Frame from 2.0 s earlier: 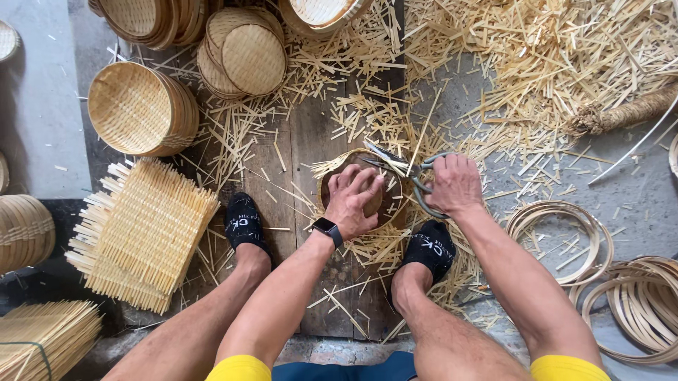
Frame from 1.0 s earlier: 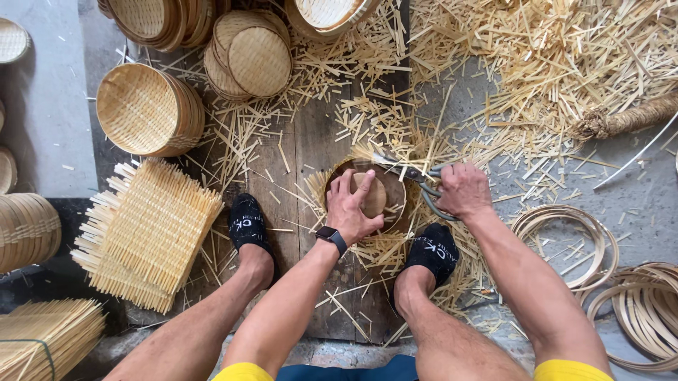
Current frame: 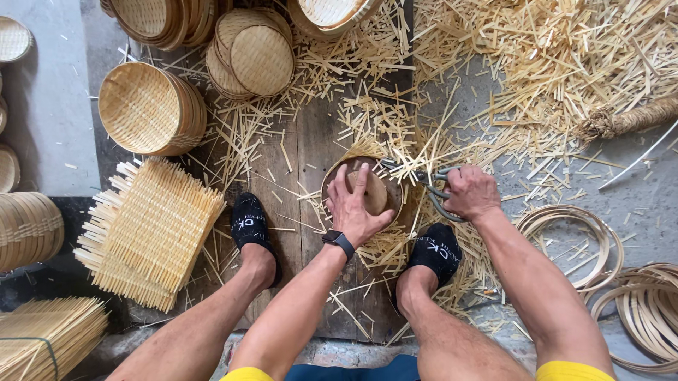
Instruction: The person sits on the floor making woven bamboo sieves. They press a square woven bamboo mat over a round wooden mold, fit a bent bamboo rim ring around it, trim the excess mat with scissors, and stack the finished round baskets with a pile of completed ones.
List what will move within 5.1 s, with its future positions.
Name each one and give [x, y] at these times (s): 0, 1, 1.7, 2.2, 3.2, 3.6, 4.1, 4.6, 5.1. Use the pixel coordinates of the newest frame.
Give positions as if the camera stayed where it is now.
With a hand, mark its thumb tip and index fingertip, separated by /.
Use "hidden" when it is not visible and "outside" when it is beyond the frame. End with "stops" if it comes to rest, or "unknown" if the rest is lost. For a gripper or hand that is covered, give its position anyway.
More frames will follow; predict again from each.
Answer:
large metal scissors: [426, 178] [423, 178] [482, 159] [485, 144] stops
round wooden mold: [368, 195] [371, 197] [377, 205] [379, 209] [381, 194] [383, 182] [379, 182] [398, 175] [430, 185]
round woven bamboo basket: [362, 195] [365, 195] [374, 205] [380, 209] [381, 196] [384, 184] [371, 176] [392, 160] [348, 169]
left hand: [384, 216]/[369, 166] [376, 226]/[387, 176] [374, 182]/[351, 168] [376, 165]/[366, 164] [349, 175]/[342, 175] [363, 204]/[365, 203] [351, 180]/[351, 166] [374, 158]/[377, 146] [315, 134]/[319, 157]
right hand: [446, 182]/[455, 179] [438, 189]/[453, 173] [467, 190]/[498, 173] [403, 192]/[408, 193] [416, 189]/[414, 195] [409, 197]/[406, 203] [392, 195]/[421, 154] [392, 180]/[413, 168] [461, 189]/[429, 176]

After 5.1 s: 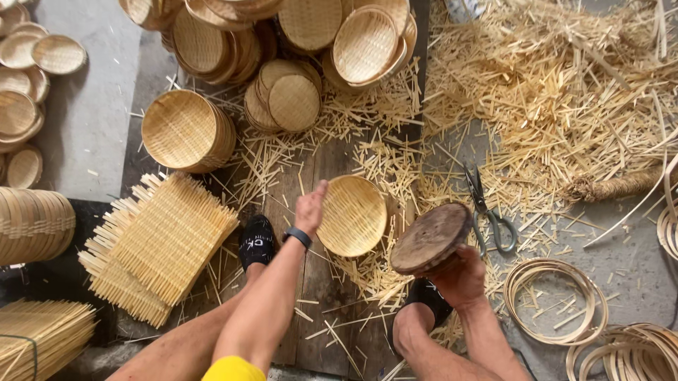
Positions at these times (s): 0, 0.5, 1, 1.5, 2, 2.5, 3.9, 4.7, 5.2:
round wooden mold: [431, 240] [429, 247] [420, 247] [418, 241] [419, 239] [377, 200] [371, 214] stops
round woven bamboo basket: [352, 216] [342, 208] [354, 191] [188, 113] [181, 116] [173, 117] [191, 108] [184, 126] [184, 126]
woven bamboo mat: [174, 234] [174, 234] [174, 234] [174, 234] [174, 234] [174, 234] [174, 234] [172, 218] [102, 201]
left hand: [326, 180]/[325, 201] [393, 205]/[369, 184] [342, 236]/[351, 222] [210, 145]/[216, 141] [203, 150]/[209, 146] [145, 197]/[133, 182] [149, 93]/[154, 92] [225, 235]/[188, 201] [76, 222]/[73, 224]
right hand: [458, 247]/[429, 231] [463, 251]/[430, 246] [449, 249]/[424, 242] [446, 243]/[424, 238] [444, 239]/[426, 233] [389, 210]/[385, 195] [218, 86]/[213, 76] [353, 157]/[354, 143] [409, 228]/[409, 228]

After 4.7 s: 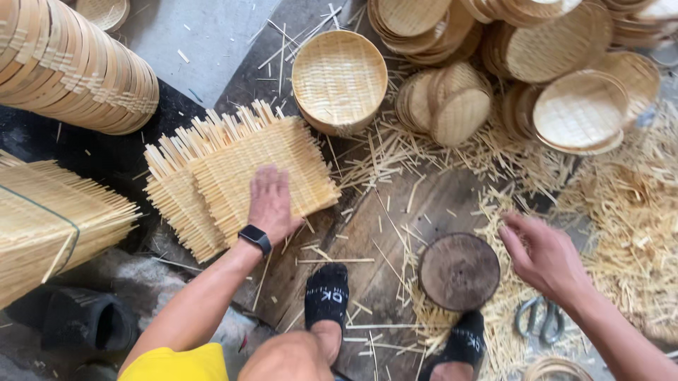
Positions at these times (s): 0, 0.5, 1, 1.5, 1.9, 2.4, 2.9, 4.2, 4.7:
woven bamboo mat: [263, 178] [242, 153] [472, 252] [457, 279] [459, 277] [459, 280] [458, 286] stops
left hand: [302, 218]/[283, 166] [212, 168]/[206, 167] [473, 310]/[490, 305] [418, 255]/[403, 232] [419, 252]/[405, 233] [413, 303]/[447, 272] [403, 307]/[436, 277] outside/[596, 369] [582, 363]/[578, 372]
right hand: [506, 235]/[506, 217] [475, 298]/[468, 292] [500, 295]/[482, 287] [472, 287]/[476, 281] [470, 288]/[474, 285] [465, 290]/[469, 287] [459, 295]/[464, 291] outside outside

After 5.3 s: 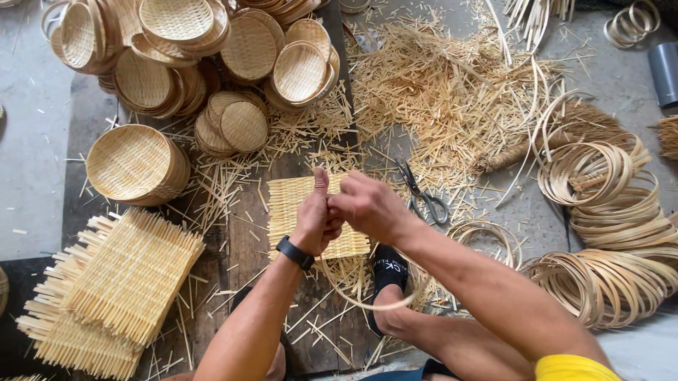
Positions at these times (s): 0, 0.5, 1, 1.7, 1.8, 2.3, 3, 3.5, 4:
woven bamboo mat: [315, 217] [315, 217] [315, 217] [315, 217] [315, 217] [315, 217] [317, 213] [322, 204] [315, 206]
bamboo rim ring: [371, 259] [340, 204] [322, 198] [320, 219] [319, 219] [318, 221] [319, 221] [326, 219] [320, 217]
left hand: [314, 171]/[321, 211] [293, 166]/[301, 178] [274, 169]/[282, 181] [284, 216]/[280, 211] [284, 215]/[279, 211] [285, 216]/[279, 213] [288, 214]/[284, 211] [315, 187]/[317, 183] [314, 183]/[315, 186]
right hand: [332, 207]/[336, 202] [385, 158]/[380, 181] [365, 182]/[361, 185] [353, 211]/[353, 205] [352, 211]/[353, 204] [351, 212]/[353, 208] [347, 213]/[353, 208] [306, 254]/[300, 216] [319, 187]/[318, 185]

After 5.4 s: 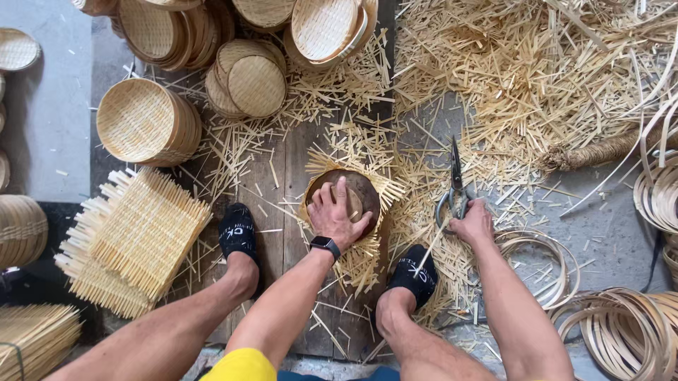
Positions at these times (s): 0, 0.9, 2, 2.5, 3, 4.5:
large metal scissors: [457, 188] [415, 220] [406, 203] [401, 207] [394, 211] [407, 204]
round wooden mold: [345, 204] [357, 208] [358, 220] [358, 218] [349, 228] [349, 213]
woven bamboo mat: [350, 208] [357, 212] [353, 222] [354, 220] [345, 229] [347, 212]
bamboo rim ring: [343, 205] [354, 210] [354, 219] [354, 217] [346, 226] [346, 212]
left hand: [368, 219]/[342, 176] [376, 223]/[356, 184] [356, 246]/[375, 206] [359, 244]/[364, 200] [337, 253]/[367, 219] [360, 242]/[369, 203]
right hand: [448, 217]/[467, 203] [418, 228]/[435, 224] [413, 213]/[431, 207] [407, 218]/[426, 209] [417, 207]/[425, 211] [408, 213]/[432, 202]

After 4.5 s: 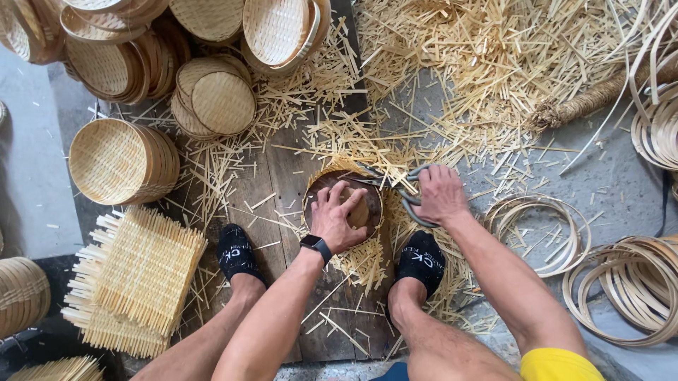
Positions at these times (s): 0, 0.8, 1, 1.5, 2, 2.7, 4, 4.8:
large metal scissors: [403, 185] [408, 189] [392, 186] [389, 185] [450, 162] stops
round wooden mold: [346, 205] [344, 207] [347, 211] [346, 210] [349, 212] [355, 221] [357, 207] [373, 208]
woven bamboo mat: [344, 205] [342, 207] [344, 211] [344, 210] [348, 212] [355, 217] [356, 207] [366, 198]
bamboo rim ring: [343, 205] [342, 207] [344, 211] [344, 210] [348, 212] [355, 217] [356, 207] [368, 197]
left hand: [362, 232]/[364, 192] [360, 235]/[362, 193] [356, 243]/[366, 201] [358, 239]/[363, 195] [377, 226]/[348, 181] [358, 171]/[348, 170] [343, 226]/[344, 223] [359, 197]/[357, 187]
right hand: [405, 194]/[427, 179] [420, 189]/[430, 184] [403, 195]/[417, 179] [410, 196]/[414, 176] [440, 186]/[472, 168] [379, 201]/[384, 203] [382, 224]/[384, 226] [358, 222]/[382, 202]

